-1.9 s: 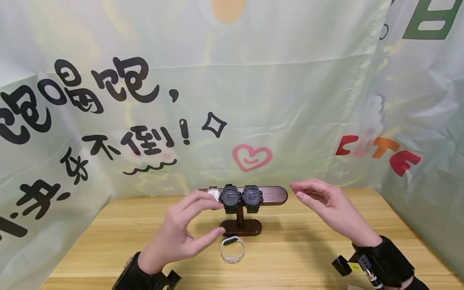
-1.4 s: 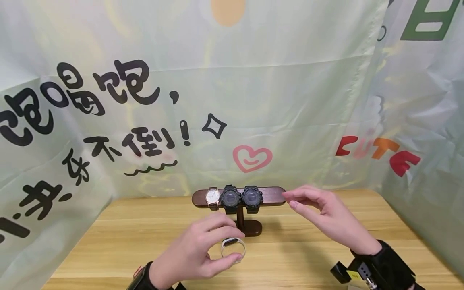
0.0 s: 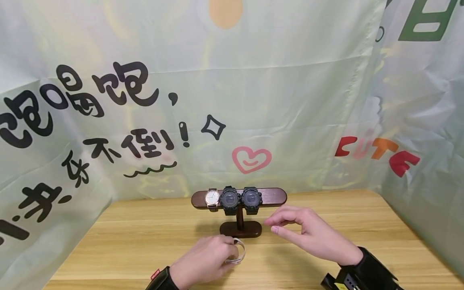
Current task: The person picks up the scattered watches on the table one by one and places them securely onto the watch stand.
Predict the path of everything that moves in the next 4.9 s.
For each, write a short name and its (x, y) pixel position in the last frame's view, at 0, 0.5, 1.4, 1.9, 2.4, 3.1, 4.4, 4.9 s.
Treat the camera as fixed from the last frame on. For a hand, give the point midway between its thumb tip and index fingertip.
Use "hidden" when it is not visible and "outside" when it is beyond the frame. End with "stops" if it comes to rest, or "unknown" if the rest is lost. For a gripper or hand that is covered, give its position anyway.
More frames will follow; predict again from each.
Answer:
white fitness band with black screen: (236, 251) (238, 254) (236, 263) (232, 269) (236, 267) (245, 261) (246, 252) (247, 254)
left hand: (236, 267) (235, 268) (233, 256) (228, 262) (235, 256) (245, 246) (242, 238) (243, 239)
right hand: (273, 229) (272, 230) (271, 231) (271, 233) (270, 233) (269, 232) (251, 251) (249, 256)

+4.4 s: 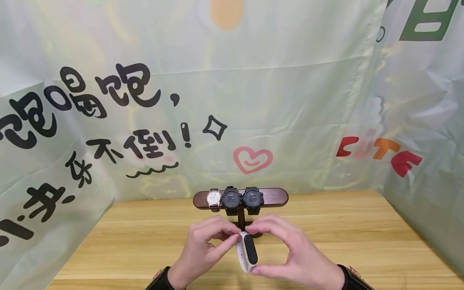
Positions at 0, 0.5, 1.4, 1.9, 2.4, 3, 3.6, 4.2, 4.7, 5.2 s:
white fitness band with black screen: (247, 251) (248, 254) (252, 255) (257, 251) (264, 239) (274, 226) (285, 213) (296, 203) (293, 198) (283, 198)
left hand: (244, 238) (244, 239) (249, 241) (242, 233) (216, 205) (207, 201) stops
right hand: (253, 251) (251, 255) (253, 258) (258, 255) (267, 243) (277, 228) (290, 215) (301, 205) (296, 200) (286, 200)

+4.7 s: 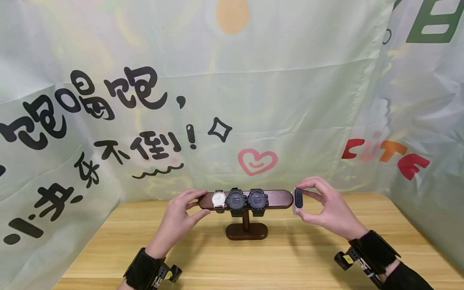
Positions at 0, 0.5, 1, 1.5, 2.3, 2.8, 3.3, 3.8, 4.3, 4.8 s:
white fitness band with black screen: (298, 200) (288, 199) (283, 199) (276, 200) stops
right hand: (301, 202) (291, 201) (286, 202) (278, 202) (275, 203) (274, 202) (276, 202) (296, 203) (329, 245) (358, 281)

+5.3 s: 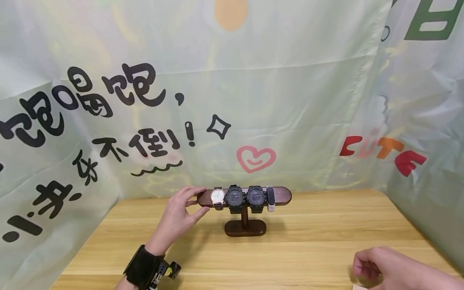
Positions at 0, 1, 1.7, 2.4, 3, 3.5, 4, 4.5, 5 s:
cream analog watch with cream strap: (360, 288) (353, 285) (330, 280) (299, 265) (281, 255) (275, 246) (269, 236) (262, 226) (246, 221)
left hand: (211, 200) (210, 200) (211, 200) (206, 193) (205, 192) (214, 200) (223, 208) (234, 218) (241, 223)

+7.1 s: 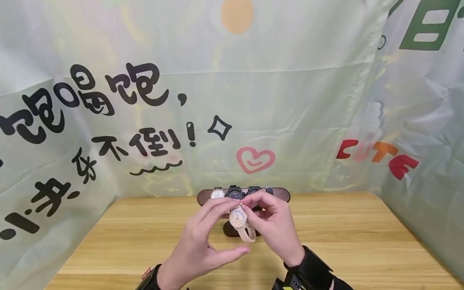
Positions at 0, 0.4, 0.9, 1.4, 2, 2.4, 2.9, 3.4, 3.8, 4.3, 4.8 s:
cream analog watch with cream strap: (241, 222) (236, 223) (235, 222) (233, 223) (222, 214) (208, 205) (196, 200) (191, 198) (194, 198) (198, 197) (202, 198)
left hand: (249, 226) (246, 223) (245, 225) (243, 225) (230, 216) (215, 207) (202, 202) (197, 200) (202, 201) (205, 200) (208, 200)
right hand: (245, 207) (244, 210) (243, 210) (241, 211) (259, 200) (278, 189) (285, 198) stops

